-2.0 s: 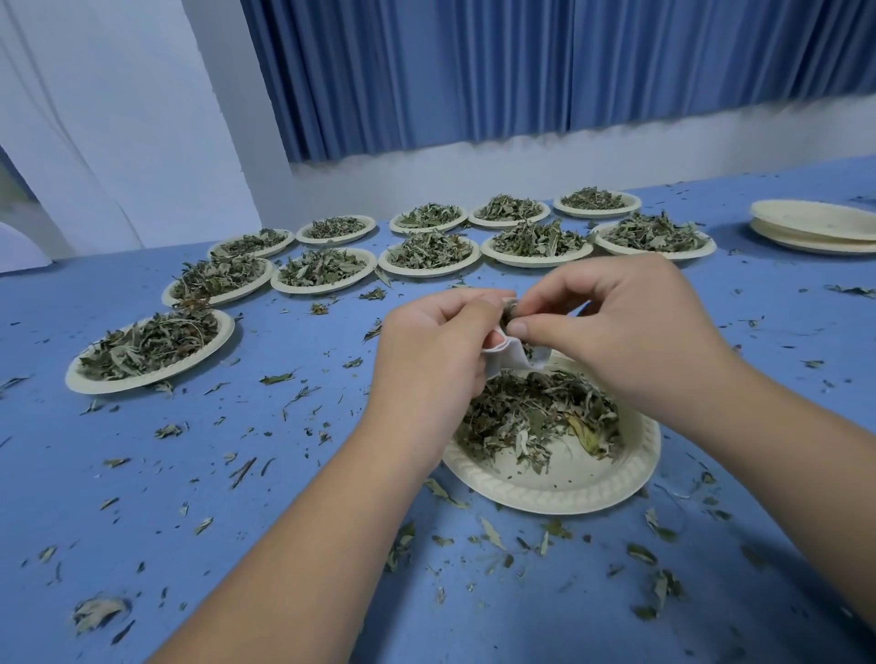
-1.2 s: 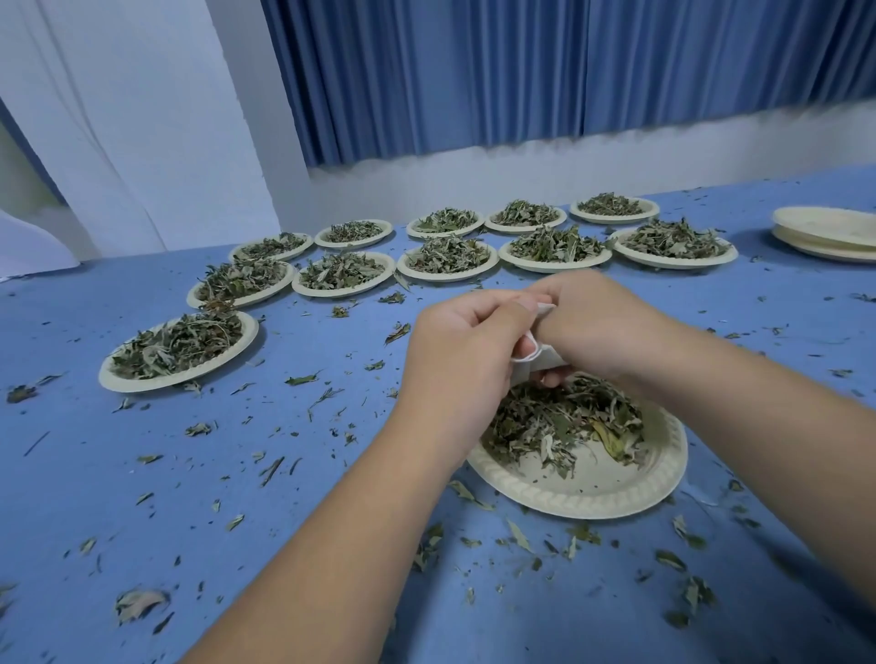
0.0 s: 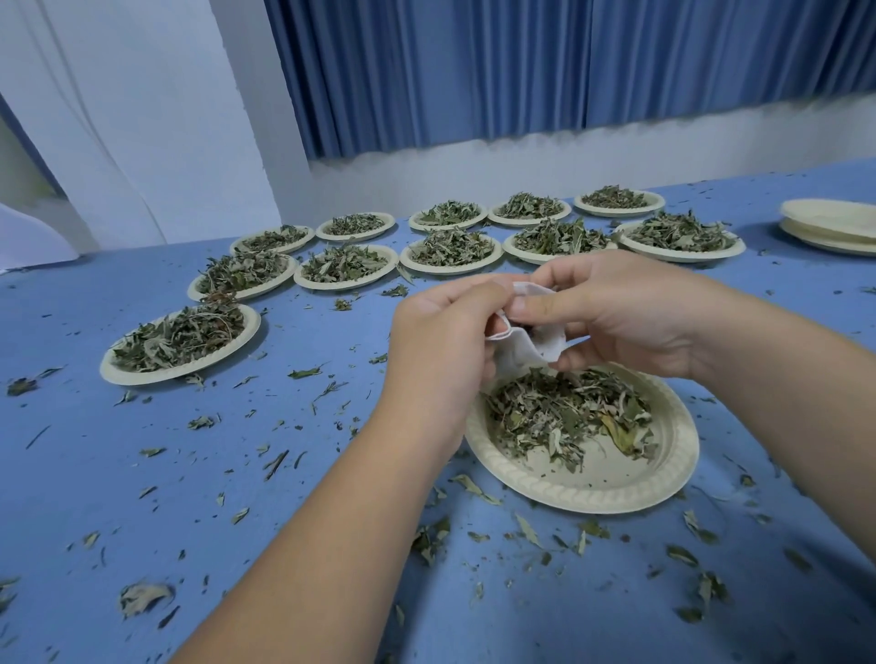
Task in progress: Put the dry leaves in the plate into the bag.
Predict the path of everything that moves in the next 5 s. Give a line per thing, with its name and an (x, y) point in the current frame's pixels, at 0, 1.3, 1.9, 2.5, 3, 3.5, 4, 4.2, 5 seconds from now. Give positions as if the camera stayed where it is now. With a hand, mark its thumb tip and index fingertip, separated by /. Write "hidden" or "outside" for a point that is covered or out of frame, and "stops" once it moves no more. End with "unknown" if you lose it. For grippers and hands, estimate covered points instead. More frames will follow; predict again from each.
small white mesh bag: (523, 340) (502, 327) (486, 309) (485, 312) (495, 324) (510, 333) (514, 342) (517, 348) (514, 341)
bunch of dry leaves: (571, 413) (571, 413) (571, 413) (571, 413) (579, 428) (570, 427) (593, 405) (601, 382) (587, 368)
left hand: (503, 296)/(533, 293) (475, 284)/(494, 302) (448, 260)/(482, 271) (455, 282)/(470, 277) (461, 294)/(482, 293) (482, 298)/(508, 299) (486, 305)/(514, 312) (492, 323)/(518, 320) (489, 331)/(493, 318)
right hand: (506, 321)/(514, 311) (513, 340)/(495, 321) (557, 344)/(541, 320) (605, 449)/(544, 370) (586, 451)/(529, 389) (568, 435)/(576, 432) (574, 416)/(557, 409) (580, 394)/(577, 388) (575, 374)/(564, 358)

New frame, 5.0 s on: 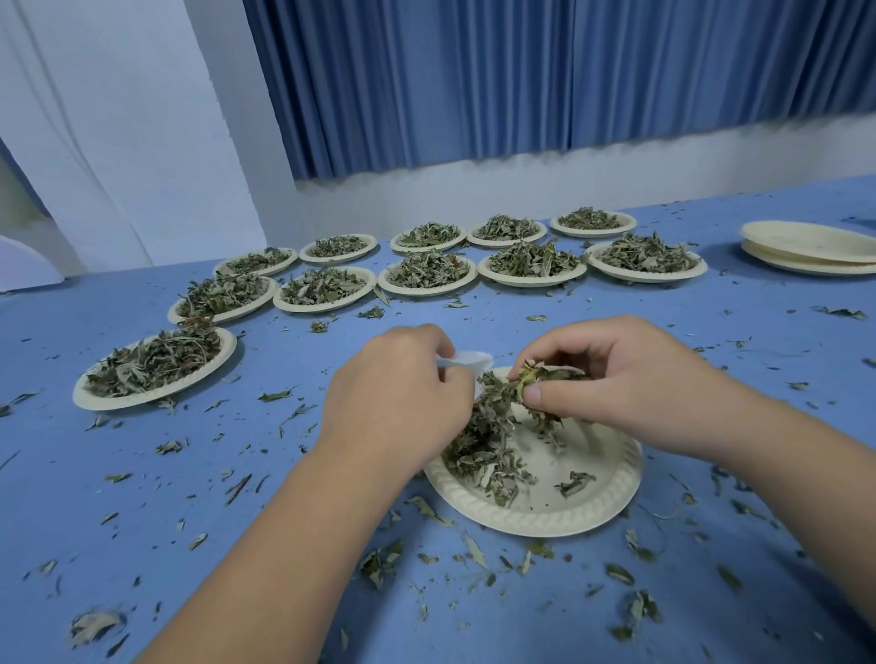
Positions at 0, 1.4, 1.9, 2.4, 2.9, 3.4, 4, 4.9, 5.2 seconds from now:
small white mesh bag: (469, 364) (481, 386) (471, 384) (455, 368) (451, 365) (441, 348) (452, 371) (462, 360) (459, 359)
bunch of dry leaves: (539, 390) (497, 361) (499, 359) (482, 347) (459, 350) (444, 333) (458, 342) (467, 453) (467, 453)
left hand: (444, 355)/(451, 343) (482, 336)/(509, 343) (469, 323)/(495, 331) (445, 315)/(475, 316) (441, 316)/(467, 318) (417, 306)/(439, 303) (450, 315)/(470, 320) (444, 316)/(470, 320) (436, 314)/(462, 323)
right hand: (518, 398)/(508, 382) (486, 362)/(487, 368) (480, 360)/(460, 343) (456, 342)/(448, 331) (466, 331)/(443, 318) (457, 377)/(446, 296) (464, 354)/(456, 333) (453, 345)/(456, 332) (446, 348)/(449, 342)

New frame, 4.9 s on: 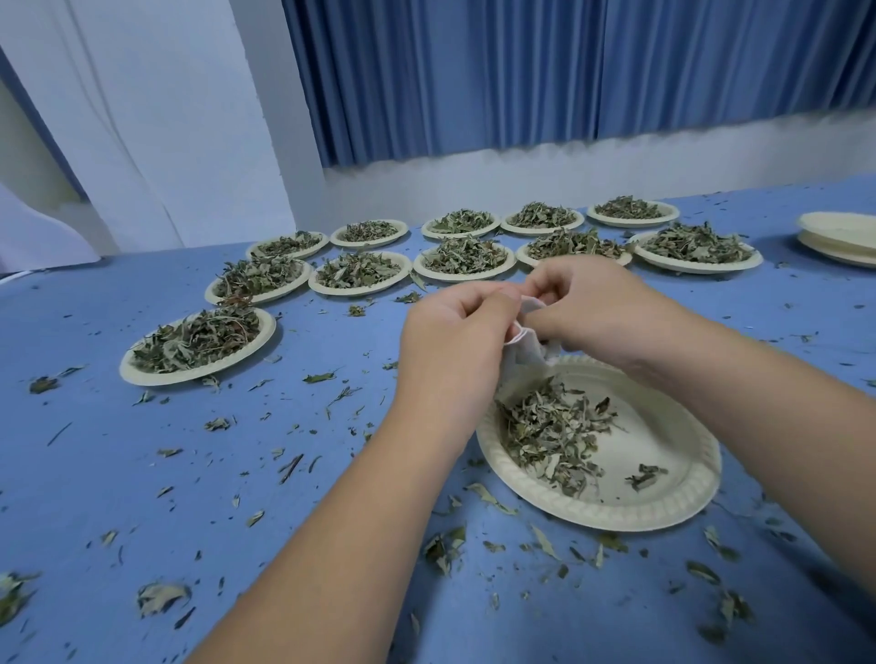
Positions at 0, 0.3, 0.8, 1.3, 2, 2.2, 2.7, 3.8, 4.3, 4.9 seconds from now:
small white mesh bag: (524, 345) (521, 344) (485, 323) (479, 314) (484, 314) (481, 317) (521, 353) (552, 365) (562, 356) (560, 360)
bunch of dry leaves: (554, 433) (554, 433) (554, 433) (577, 467) (564, 474) (562, 476) (567, 449) (583, 347) (615, 331) (588, 344)
left hand: (509, 298)/(539, 303) (500, 296)/(530, 306) (452, 272)/(480, 272) (440, 269)/(476, 276) (451, 270)/(481, 273) (450, 275)/(480, 278) (505, 303)/(532, 309) (553, 303)/(590, 314) (557, 299)/(593, 295) (552, 302)/(581, 301)
right hand: (512, 329)/(516, 316) (505, 332)/(507, 327) (549, 466)/(482, 426) (560, 483)/(486, 438) (556, 478)/(504, 463) (552, 472)/(534, 468) (549, 447)/(515, 441) (549, 355)/(565, 329) (561, 328)/(551, 323) (576, 332)/(554, 314)

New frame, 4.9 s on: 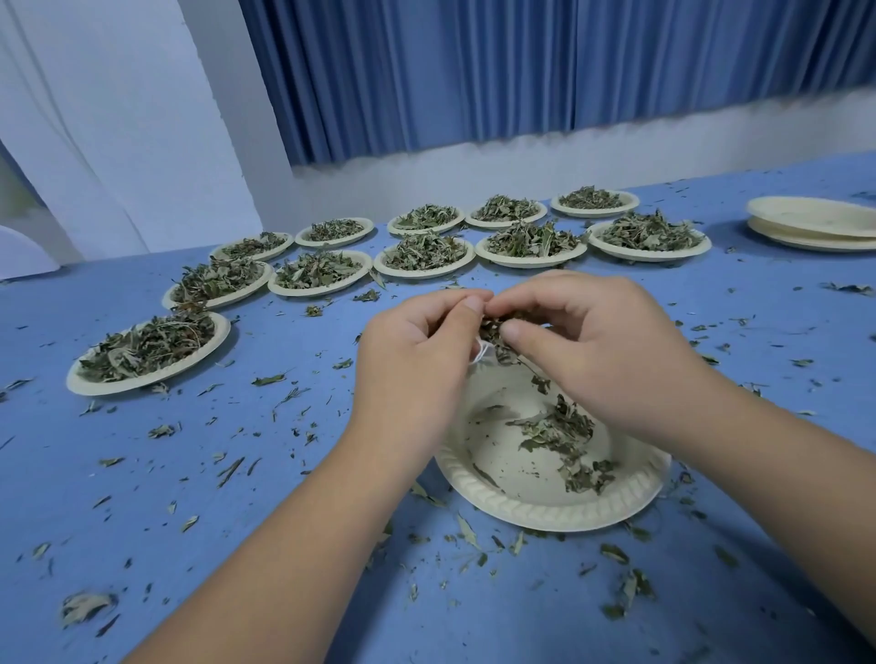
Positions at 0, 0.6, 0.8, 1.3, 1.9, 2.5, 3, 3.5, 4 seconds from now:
small white mesh bag: (483, 353) (492, 359) (490, 357) (486, 356) (490, 350) (464, 326) (480, 338) (477, 348) (490, 346)
bunch of dry leaves: (501, 337) (505, 357) (490, 338) (475, 352) (526, 449) stops
left hand: (473, 296)/(501, 294) (481, 300)/(510, 298) (478, 295)/(504, 295) (477, 293)/(502, 297) (475, 291)/(500, 302) (433, 278)/(462, 282) (453, 287)/(479, 289) (452, 288)/(479, 292) (466, 290)/(496, 292)
right hand: (496, 325)/(472, 308) (492, 332)/(487, 323) (505, 331)/(485, 322) (482, 337)/(463, 316) (473, 320)/(470, 300) (453, 354)/(483, 322) (484, 323)/(482, 328) (468, 336)/(466, 326) (471, 321)/(473, 316)

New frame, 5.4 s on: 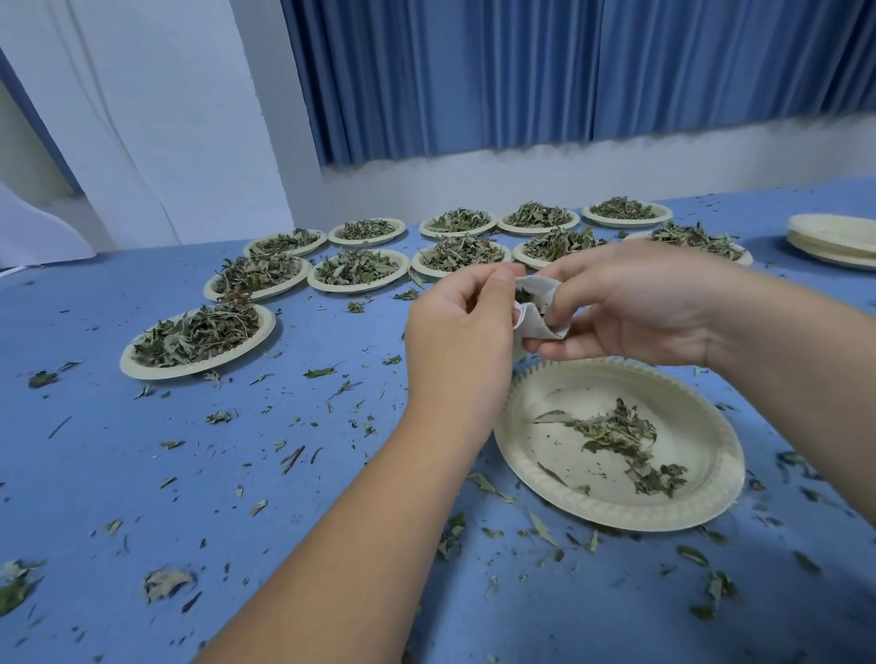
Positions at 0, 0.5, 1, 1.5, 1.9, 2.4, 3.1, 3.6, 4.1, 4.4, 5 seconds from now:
small white mesh bag: (538, 312) (546, 320) (530, 320) (539, 324) (531, 326) (531, 329) (533, 329) (534, 330) (536, 331) (535, 330) (548, 339)
bunch of dry leaves: (624, 441) (624, 441) (624, 441) (624, 441) (634, 438) (621, 439) (652, 458) (649, 456) (631, 477) (613, 479) (640, 422)
left hand: (505, 271)/(531, 270) (529, 281)/(556, 289) (503, 279)/(529, 282) (501, 276)/(531, 285) (493, 276)/(528, 286) (495, 281)/(530, 288) (498, 281)/(531, 290) (498, 281)/(534, 291) (501, 281)/(534, 292) (497, 282)/(531, 291) (516, 285)/(549, 293)
right hand: (542, 331)/(507, 307) (532, 317)/(524, 303) (515, 327)/(516, 323) (558, 428)/(535, 408) (560, 464)/(547, 456) (579, 445)/(565, 453) (614, 429)/(601, 428) (650, 498)/(573, 446) (634, 481)/(562, 456) (616, 468)/(568, 467) (620, 440)/(606, 446)

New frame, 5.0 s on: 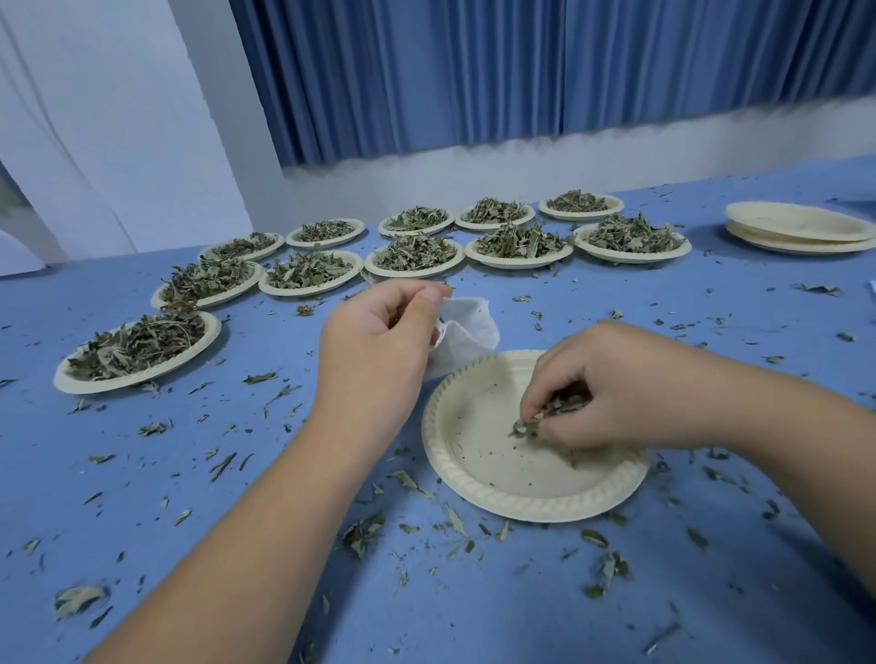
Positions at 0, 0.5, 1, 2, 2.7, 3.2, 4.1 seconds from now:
small white mesh bag: (461, 335) (482, 349) (462, 347) (469, 334) (467, 334) (462, 330) (462, 326)
bunch of dry leaves: (550, 412) (530, 325) (485, 309) (482, 332) (479, 327) (476, 325) (477, 312)
left hand: (429, 284)/(457, 291) (463, 299)/(488, 298) (449, 291)/(485, 292) (434, 288)/(462, 288) (431, 287)/(459, 285) (433, 282)/(461, 286) (430, 279)/(460, 281)
right hand: (532, 431)/(515, 438) (507, 334)/(479, 332) (462, 328)/(458, 313) (540, 409)/(562, 407) (570, 430)/(563, 432) (494, 305)/(494, 302) (490, 311)/(480, 312)

